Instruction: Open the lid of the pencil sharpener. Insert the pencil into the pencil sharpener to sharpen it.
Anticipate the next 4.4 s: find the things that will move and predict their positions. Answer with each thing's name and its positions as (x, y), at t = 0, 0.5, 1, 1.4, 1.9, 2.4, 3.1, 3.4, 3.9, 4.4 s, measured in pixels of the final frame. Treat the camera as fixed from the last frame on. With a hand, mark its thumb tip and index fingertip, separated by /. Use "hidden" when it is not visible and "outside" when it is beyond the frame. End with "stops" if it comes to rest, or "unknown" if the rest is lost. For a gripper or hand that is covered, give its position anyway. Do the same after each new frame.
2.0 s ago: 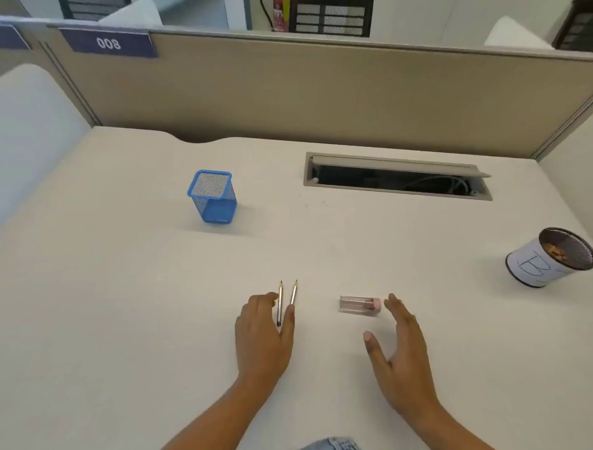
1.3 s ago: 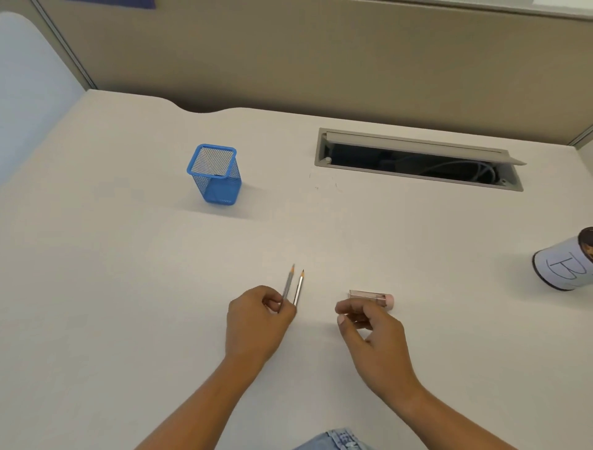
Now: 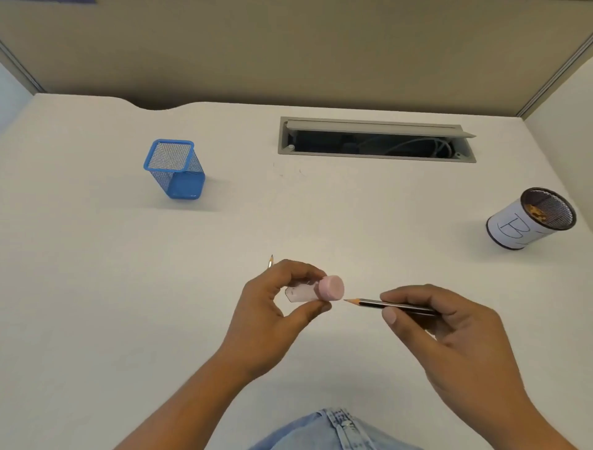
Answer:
black and silver striped pencil: (391, 305) (360, 273) (358, 277) (365, 280) (367, 280) (394, 249) (387, 300) (378, 305) (371, 301) (365, 304)
clear pencil sharpener container: (304, 292) (313, 307) (324, 315) (312, 309) (325, 308) (302, 301) (298, 304) (309, 311) (313, 308) (320, 305)
pink sharpener top with flip lid: (331, 288) (333, 296) (340, 306) (342, 296) (350, 301) (334, 292) (334, 298) (345, 303) (345, 302) (350, 300)
left hand: (327, 305)/(325, 280) (319, 308)/(341, 291) (327, 306)/(344, 306) (334, 307)/(340, 289) (336, 313)/(344, 293) (326, 307)/(328, 284) (326, 312)/(324, 289) (334, 316)/(338, 290) (332, 311)/(338, 300) (335, 310)/(335, 294)
right hand: (384, 316)/(383, 302) (353, 304)/(339, 295) (343, 322)/(336, 291) (344, 303)/(338, 294) (352, 295)/(340, 291) (407, 264)/(395, 241) (395, 304)/(393, 296) (383, 309)/(377, 304) (386, 294)/(374, 280) (367, 289)/(370, 323)

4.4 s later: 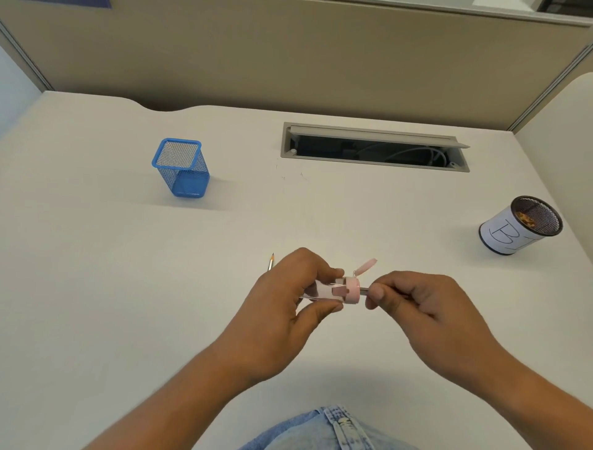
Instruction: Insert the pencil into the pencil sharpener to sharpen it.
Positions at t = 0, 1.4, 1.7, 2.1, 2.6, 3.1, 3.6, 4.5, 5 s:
black and silver striped pencil: (367, 291) (372, 276) (372, 275) (373, 272) (370, 271) (368, 271) (365, 270) hidden hidden
clear pencil sharpener container: (325, 291) (317, 285) (320, 286) (315, 281) (322, 286) (318, 285) (313, 280) (314, 278) (316, 274)
pink sharpener top with flip lid: (352, 289) (352, 280) (352, 284) (349, 277) (352, 285) (348, 283) (348, 275) stops
left hand: (338, 297)/(339, 282) (336, 292)/(349, 267) (332, 292)/(346, 266) (333, 291)/(345, 262) (333, 292)/(346, 265) (329, 292)/(342, 264) (332, 289)/(344, 263) (329, 286)/(339, 263) (322, 280)/(333, 259)
right hand: (369, 278)/(371, 311) (375, 276)/(375, 280) (363, 272)/(380, 309) (375, 275)/(371, 279) (358, 277)/(372, 308) (355, 275)/(380, 309) (369, 272)/(369, 274) (356, 267)/(379, 296) (353, 269)/(369, 307)

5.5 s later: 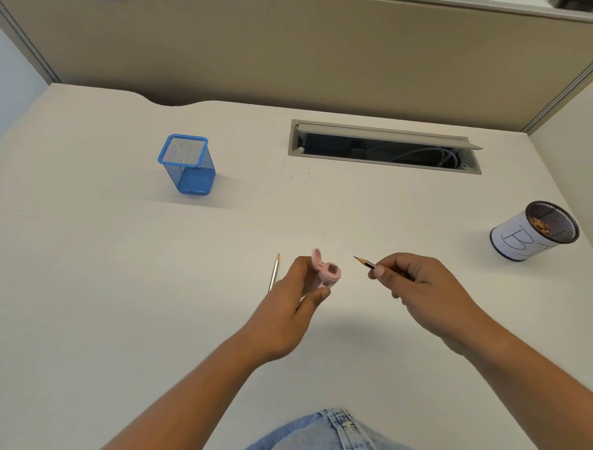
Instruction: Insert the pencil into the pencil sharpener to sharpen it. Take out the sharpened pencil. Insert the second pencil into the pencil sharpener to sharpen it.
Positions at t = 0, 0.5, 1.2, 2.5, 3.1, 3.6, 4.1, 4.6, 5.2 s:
black and silver striped pencil: (372, 266) (354, 273) (342, 277) stops
black and silver striped pencil: (274, 274) (274, 274) (274, 274) (288, 284) (319, 284) (330, 296) (345, 331) hidden hidden
clear pencil sharpener container: (321, 283) (313, 294) (296, 285) (256, 298) (273, 295) (285, 301) (304, 312) (313, 322) (311, 317)
pink sharpener top with flip lid: (329, 273) (323, 289) (306, 277) (278, 289) (294, 290) (308, 300) (332, 308) (346, 323) (345, 315)
left hand: (323, 287)/(329, 275) (323, 297)/(320, 285) (309, 292)/(303, 279) (271, 299)/(268, 283) (285, 295)/(284, 279) (298, 306)/(301, 289) (320, 319)/(322, 296) (329, 330)/(338, 306) (331, 327)/(338, 300)
right hand: (375, 268)/(370, 282) (358, 284)/(353, 278) (339, 266)/(348, 266) (307, 283)/(302, 281) (341, 294)/(327, 288) (342, 300)/(329, 298) (349, 306)/(344, 304) (349, 318)/(354, 339) (350, 303)/(366, 338)

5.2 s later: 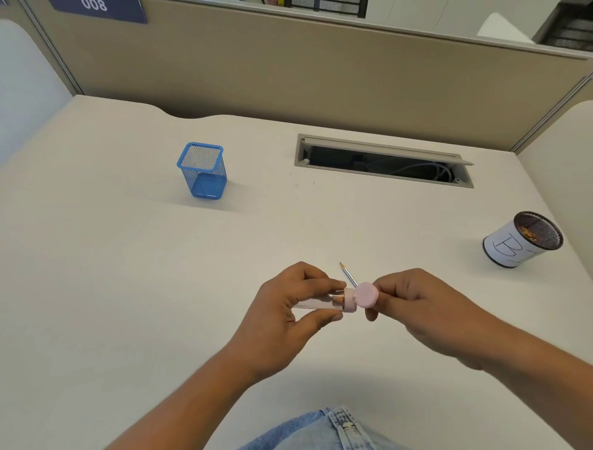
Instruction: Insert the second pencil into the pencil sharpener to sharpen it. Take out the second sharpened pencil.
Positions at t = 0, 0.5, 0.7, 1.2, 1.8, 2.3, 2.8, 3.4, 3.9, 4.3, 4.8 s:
black and silver striped pencil: hidden hidden hidden hidden hidden (376, 270) (370, 258) (365, 247) (333, 268) (326, 270) (325, 271)
clear pencil sharpener container: (322, 301) (314, 293) (320, 293) (318, 288) (315, 286) (313, 285) (313, 281) (301, 266) (301, 296) (299, 288) (296, 285)
pink sharpener top with flip lid: (352, 299) (347, 290) (351, 293) (351, 286) (347, 281) (345, 279) (344, 280) (312, 262) (308, 288) (309, 281) (311, 274)
left hand: (339, 309)/(346, 286) (336, 300)/(340, 276) (336, 301)/(344, 276) (340, 298)/(344, 273) (339, 295)/(341, 268) (333, 293)/(335, 269) (328, 287)/(332, 264) (304, 270)/(311, 260) (307, 295)/(305, 286) (310, 292)/(307, 281) (309, 285)/(311, 270)
right hand: (357, 287)/(371, 319) (365, 288)/(373, 300) (357, 285)/(377, 318) (360, 278)/(381, 308) (370, 279)/(373, 284) (361, 278)/(364, 283) (355, 268)/(367, 296) (376, 250)/(372, 274) (338, 277)/(336, 277) (331, 280)/(332, 278) (340, 286)/(354, 266)

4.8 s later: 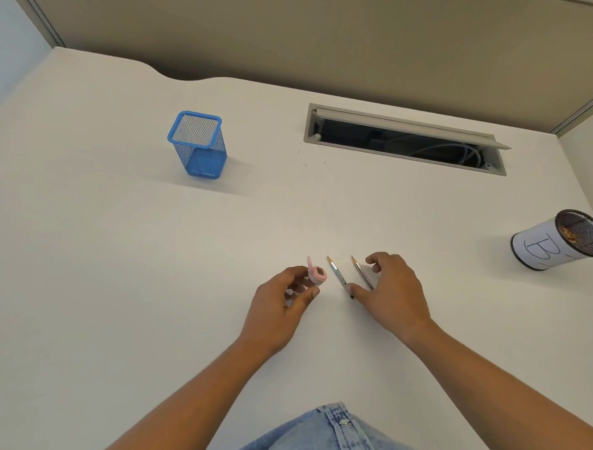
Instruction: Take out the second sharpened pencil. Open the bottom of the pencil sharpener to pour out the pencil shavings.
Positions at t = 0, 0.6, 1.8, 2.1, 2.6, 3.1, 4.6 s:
black and silver striped pencil: (362, 274) (340, 271) (343, 276) stops
clear pencil sharpener container: (300, 287) (303, 286) (331, 311) (339, 317) (351, 327) (362, 337) (417, 281)
pink sharpener top with flip lid: (318, 275) (323, 276) (347, 300) (358, 308) hidden hidden (465, 285)
left hand: (315, 286)/(319, 271) (319, 288)/(322, 272) (341, 297)/(354, 318) (352, 308)/(360, 326) (381, 334)/(377, 321) (367, 333)/(375, 341) (421, 296)/(425, 283)
right hand: (349, 285)/(366, 263) (338, 273)/(352, 256) (352, 302)/(345, 283) (347, 305)/(351, 308) (381, 294)/(391, 327) (379, 307)/(368, 339) (483, 264)/(464, 302)

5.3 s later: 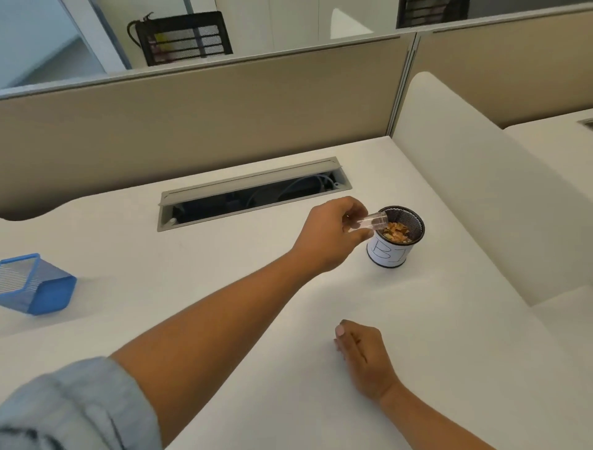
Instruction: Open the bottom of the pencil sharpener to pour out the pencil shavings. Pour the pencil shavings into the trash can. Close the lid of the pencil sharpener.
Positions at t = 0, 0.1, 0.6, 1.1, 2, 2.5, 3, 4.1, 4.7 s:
clear pencil sharpener container: (371, 223) (383, 215) (405, 218) (346, 228) (114, 366) (82, 398) (76, 397) (148, 403) (159, 405)
pink sharpener top with flip lid: hidden hidden hidden (345, 314) (142, 353) (104, 385) (98, 384) (166, 394) (176, 395)
left hand: (371, 231)/(365, 213) (384, 220)/(381, 204) (402, 218)/(409, 212) (352, 231)/(349, 214) (121, 375)/(115, 355) (94, 403)/(93, 379) (92, 401)/(85, 380) (151, 401)/(161, 380) (164, 407)/(165, 375)
right hand: (339, 321)/(341, 351) (339, 321)/(342, 351) (337, 324)/(342, 353) (330, 318)/(333, 313) (137, 363)/(133, 344) (86, 395)/(92, 376) (77, 395)/(89, 377) (206, 359)/(209, 351) (196, 375)/(206, 357)

